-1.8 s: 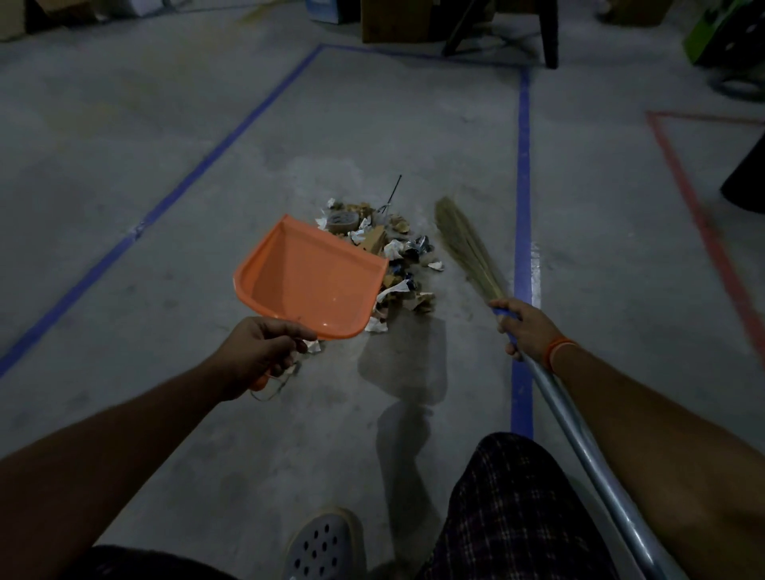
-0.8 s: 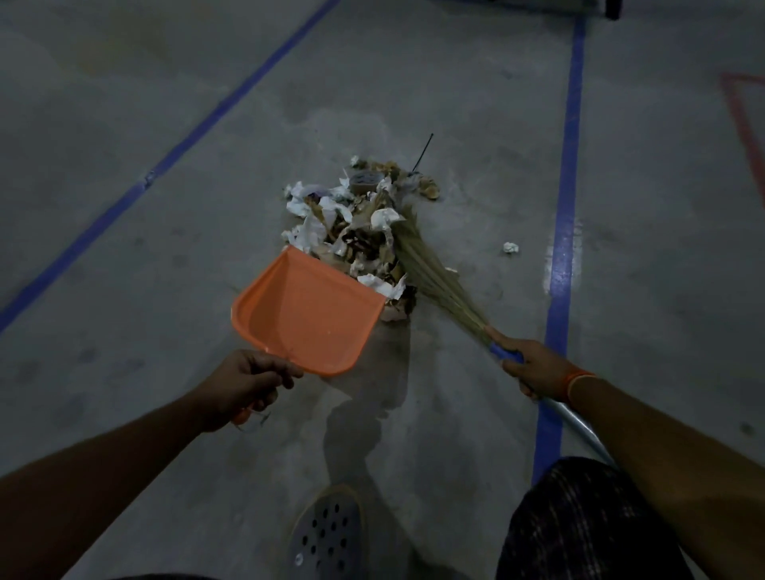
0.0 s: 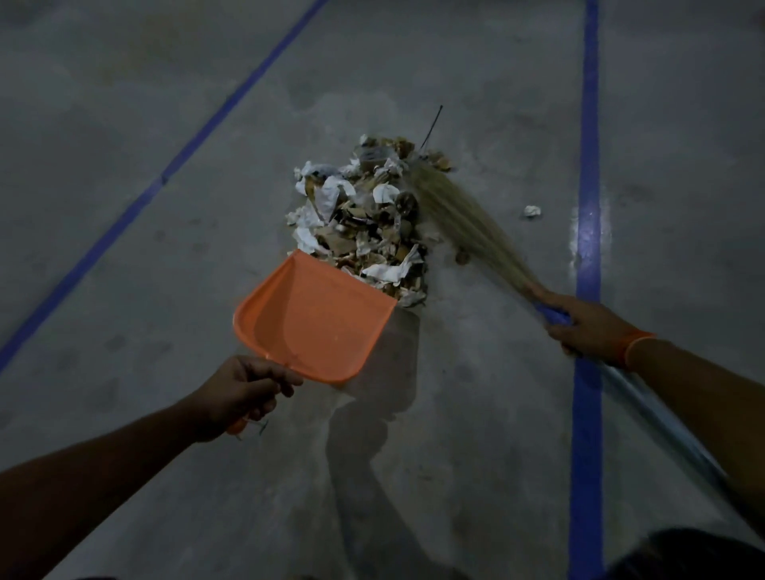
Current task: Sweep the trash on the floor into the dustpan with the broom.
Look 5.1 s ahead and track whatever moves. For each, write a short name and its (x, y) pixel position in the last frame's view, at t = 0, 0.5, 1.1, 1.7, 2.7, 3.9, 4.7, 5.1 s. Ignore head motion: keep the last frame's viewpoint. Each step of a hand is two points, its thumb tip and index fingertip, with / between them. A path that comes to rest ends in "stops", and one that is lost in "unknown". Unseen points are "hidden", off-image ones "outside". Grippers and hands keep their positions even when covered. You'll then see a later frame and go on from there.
orange plastic dustpan: (312, 319) (256, 387) (277, 375) (284, 375) (264, 341) (285, 330) (281, 337) (268, 348)
grass broom with metal handle: (540, 301) (560, 325) (548, 341) (537, 344) (505, 312) (473, 356) (482, 379) (506, 386)
pile of paper and cardboard scraps: (359, 218) (347, 242) (347, 242) (347, 242) (346, 230) (304, 255) (286, 279) (266, 287)
left hand: (278, 389)/(296, 383) (201, 459)/(226, 458) (230, 439)/(251, 439) (253, 437)/(272, 434) (205, 388)/(214, 395) (268, 370)/(284, 371) (272, 367)/(289, 368) (242, 391)/(261, 391)
right hand: (549, 329)/(533, 289) (572, 357)/(551, 308) (559, 366)/(536, 314) (538, 365)/(527, 321) (520, 333)/(499, 289) (497, 378)/(465, 333) (505, 402)/(471, 353) (531, 419)/(504, 360)

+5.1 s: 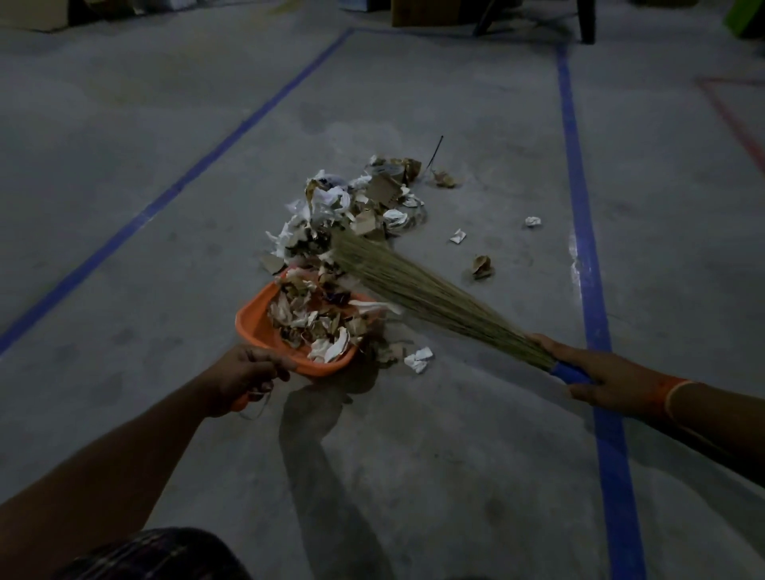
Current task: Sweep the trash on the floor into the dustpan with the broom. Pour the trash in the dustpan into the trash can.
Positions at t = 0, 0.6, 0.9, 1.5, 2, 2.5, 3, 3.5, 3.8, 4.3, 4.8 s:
orange plastic dustpan: (299, 329) (258, 335) (239, 331) (252, 314) (254, 300) (275, 273) (285, 260) (290, 259) (302, 254) (326, 197) outside
grass broom with metal handle: (539, 358) (531, 325) (494, 294) (463, 301) (475, 317) (504, 307) (529, 284) (524, 273) (498, 280) (546, 258) outside
pile of paper and cardboard scraps: (341, 227) (316, 231) (317, 227) (325, 210) (319, 202) (366, 163) stops
left hand: (270, 372)/(291, 371) (227, 388)/(246, 385) (210, 380)/(231, 376) (227, 355)/(245, 353) (237, 341)/(255, 337) (262, 320)/(280, 313) (273, 311)/(291, 305) (272, 313)/(289, 307) (285, 304)/(302, 300) (309, 257)/(330, 247) outside
right hand: (565, 388)/(537, 332) (546, 351)/(524, 298) (513, 317)/(489, 270) (494, 316)/(458, 284) (505, 334)/(471, 295) (537, 325)/(508, 280) (559, 311)/(537, 257) (550, 301)/(527, 248) (525, 303)/(496, 257) (577, 291)/(548, 228) outside

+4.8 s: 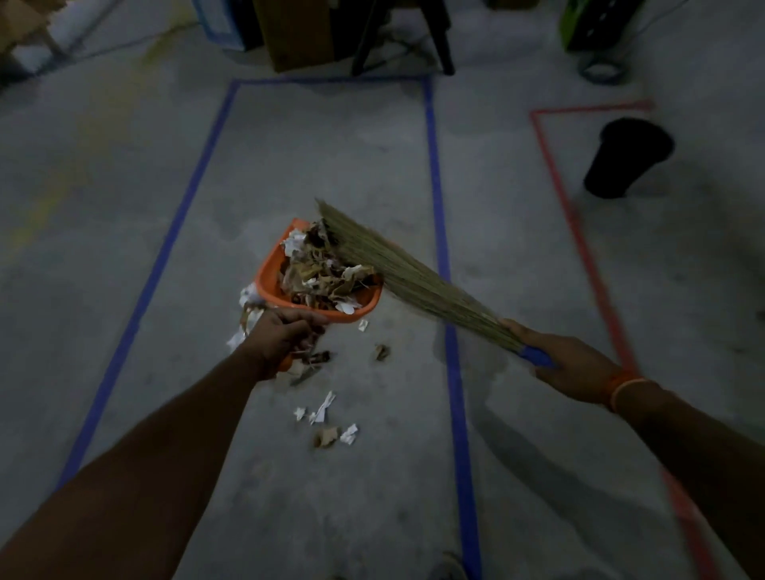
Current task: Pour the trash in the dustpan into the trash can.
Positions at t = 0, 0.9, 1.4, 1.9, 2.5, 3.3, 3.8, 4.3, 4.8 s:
orange plastic dustpan: (317, 276) (576, 21) (648, 27) (641, 98) (654, 69) (670, 42) (682, 21) outside (566, 116)
grass broom with metal handle: (504, 338) (754, 78) outside (745, 148) (756, 129) (764, 112) outside outside (719, 112)
left hand: (304, 336)/(323, 329) (555, 69)/(571, 68) (626, 66)/(644, 63) (637, 120)/(643, 123) (669, 97)/(658, 98) unknown
right hand: (535, 368)/(509, 316) outside/(754, 79) outside (745, 166)/(734, 146) (761, 145)/(750, 124) outside/(753, 111) outside outside (731, 134)/(708, 113)

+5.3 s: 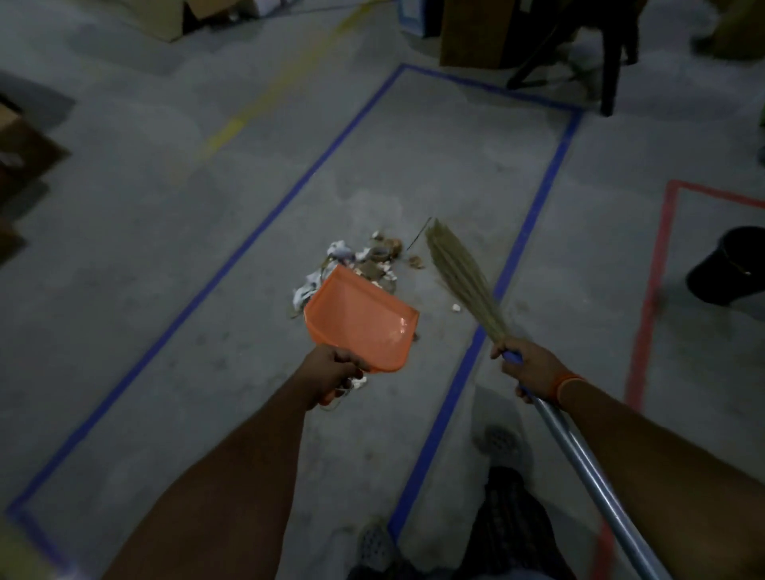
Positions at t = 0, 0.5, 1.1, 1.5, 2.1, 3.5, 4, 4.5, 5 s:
orange plastic dustpan: (360, 321) (273, 320) (274, 326) (287, 320) (292, 317) (294, 326) (293, 325) (319, 308) (367, 261)
grass broom with metal handle: (503, 343) (406, 325) (369, 296) (373, 295) (371, 324) (372, 334) (367, 356) (392, 352) (455, 343)
pile of paper and cardboard scraps: (355, 268) (355, 268) (355, 268) (343, 282) (338, 296) (338, 315) (338, 318) (353, 318) (353, 318)
left hand: (349, 376)/(364, 375) (250, 367)/(264, 368) (261, 350)/(269, 350) (269, 338)/(277, 338) (281, 330)/(288, 330) (284, 343)/(292, 343) (286, 344)/(293, 342) (308, 328)/(317, 327) (347, 286)/(358, 288)
right hand: (508, 366)/(496, 361) (406, 338)/(399, 339) (371, 306)/(368, 305) (377, 303)/(374, 305) (377, 335)/(374, 336) (377, 345)/(373, 345) (372, 368)/(369, 368) (396, 367)/(393, 366) (456, 364)/(453, 362)

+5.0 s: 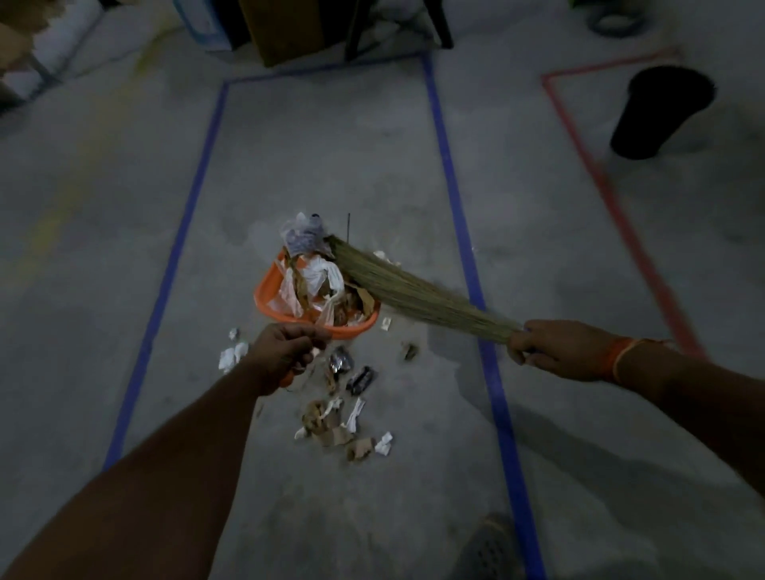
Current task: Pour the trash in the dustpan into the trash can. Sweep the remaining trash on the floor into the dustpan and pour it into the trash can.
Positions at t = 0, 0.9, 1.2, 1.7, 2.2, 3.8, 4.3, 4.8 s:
orange plastic dustpan: (316, 295) (665, 7) (700, 16) (677, 49) (678, 32) hidden hidden outside
grass broom with metal handle: (507, 334) outside outside outside outside outside outside outside
left hand: (307, 348)/(325, 341) (648, 50)/(665, 49) (687, 55)/(703, 53) (678, 83)/(686, 82) (689, 65)/(691, 67) unknown
right hand: (528, 361)/(522, 362) outside outside outside outside outside outside outside

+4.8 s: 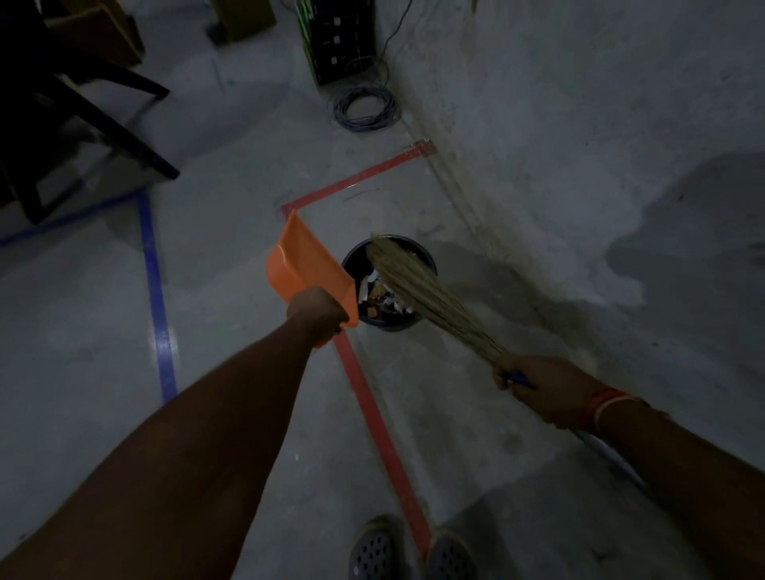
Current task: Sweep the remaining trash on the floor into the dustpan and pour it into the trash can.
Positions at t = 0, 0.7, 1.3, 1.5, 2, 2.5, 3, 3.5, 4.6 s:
orange plastic dustpan: (311, 269) (190, 304) (127, 381) (60, 450) outside outside outside outside outside
grass broom with metal handle: (497, 359) (316, 347) (272, 404) (220, 476) outside outside outside outside outside
left hand: (332, 315)/(336, 310) (202, 354)/(215, 351) (134, 432)/(145, 429) (77, 508)/(90, 502) outside outside outside outside outside
right hand: (513, 384)/(504, 386) (323, 363)/(313, 363) (289, 423)/(271, 427) (237, 492)/(221, 498) outside outside outside outside outside

